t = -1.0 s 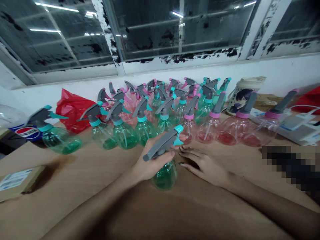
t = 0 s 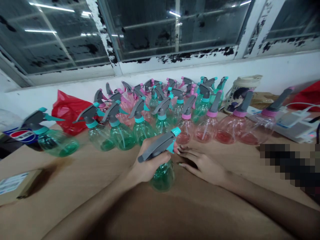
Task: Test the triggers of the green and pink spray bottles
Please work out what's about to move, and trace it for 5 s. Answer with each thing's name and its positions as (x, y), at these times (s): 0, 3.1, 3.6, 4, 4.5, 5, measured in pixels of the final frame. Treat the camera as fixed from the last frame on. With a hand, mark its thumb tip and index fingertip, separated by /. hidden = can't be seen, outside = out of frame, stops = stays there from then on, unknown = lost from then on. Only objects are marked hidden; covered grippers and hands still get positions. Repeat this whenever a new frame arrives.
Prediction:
green spray bottle: (162, 167) hidden (164, 165) (164, 165) (163, 166) (117, 159)

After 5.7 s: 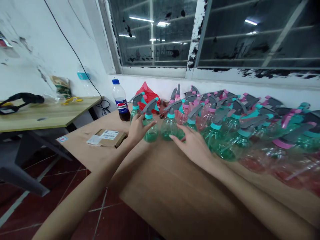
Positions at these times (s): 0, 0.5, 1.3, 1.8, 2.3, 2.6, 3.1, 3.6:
green spray bottle: (150, 125) (152, 123) (153, 117) stops
green spray bottle: (170, 124) (169, 124) (167, 155) (230, 198) (238, 184) (266, 186) (257, 177) (257, 177)
left hand: (155, 122)/(147, 123) (158, 119)/(152, 116) (148, 138)/(146, 133) (280, 218)/(257, 160) unknown
right hand: (177, 139)/(178, 129) (164, 124)/(176, 115) (160, 164)/(173, 146) (220, 214)/(222, 177) (257, 220)/(249, 181) (255, 212)/(241, 176) (260, 193)/(245, 178) (259, 194)/(244, 179)

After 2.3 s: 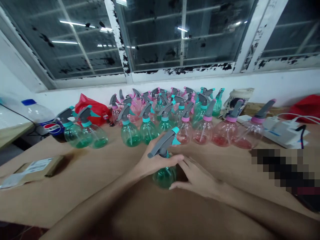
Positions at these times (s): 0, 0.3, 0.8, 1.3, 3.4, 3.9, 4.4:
green spray bottle: (164, 164) (166, 158) (162, 154) (163, 154) hidden (162, 154) (163, 154)
right hand: (170, 185)/(171, 159) (177, 179)/(170, 157) (183, 163)/(175, 156) stops

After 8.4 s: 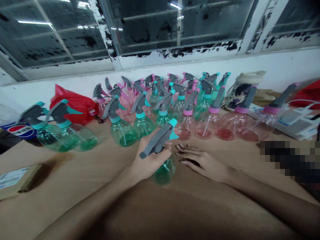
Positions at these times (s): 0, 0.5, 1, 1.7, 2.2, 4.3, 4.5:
green spray bottle: (162, 159) (163, 159) (162, 160) (116, 174) (92, 149) (99, 132) (99, 132)
green spray bottle: (121, 129) (121, 129) (121, 129) (121, 129) (121, 129) (113, 155) (112, 176)
left hand: (169, 147)/(170, 143) (175, 148)/(174, 139) (174, 156)/(169, 154) (115, 168)/(114, 160) (92, 143)/(85, 139) (93, 159)/(92, 142) (110, 180)/(110, 145)
right hand: (186, 164)/(176, 157) (186, 164)/(176, 156) (185, 164)/(176, 157) (185, 165)/(177, 157) (134, 145)/(137, 131) (102, 157)/(119, 140) (109, 180)/(117, 157)

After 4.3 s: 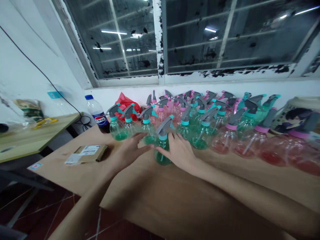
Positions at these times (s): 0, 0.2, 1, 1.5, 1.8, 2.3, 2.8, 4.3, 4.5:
green spray bottle: (163, 147) (168, 160) (217, 175) (207, 161) (211, 160) (212, 160) hidden hidden (212, 160)
left hand: (152, 145)/(150, 133) (174, 161)/(171, 136) (226, 161)/(237, 148) (214, 150)/(228, 138) (220, 150)/(230, 139) (223, 150)/(224, 150) unknown
right hand: (158, 145)/(167, 136) (165, 163)/(169, 148) (238, 190)/(227, 167) (215, 182)/(210, 163) (216, 185)/(209, 161) stops

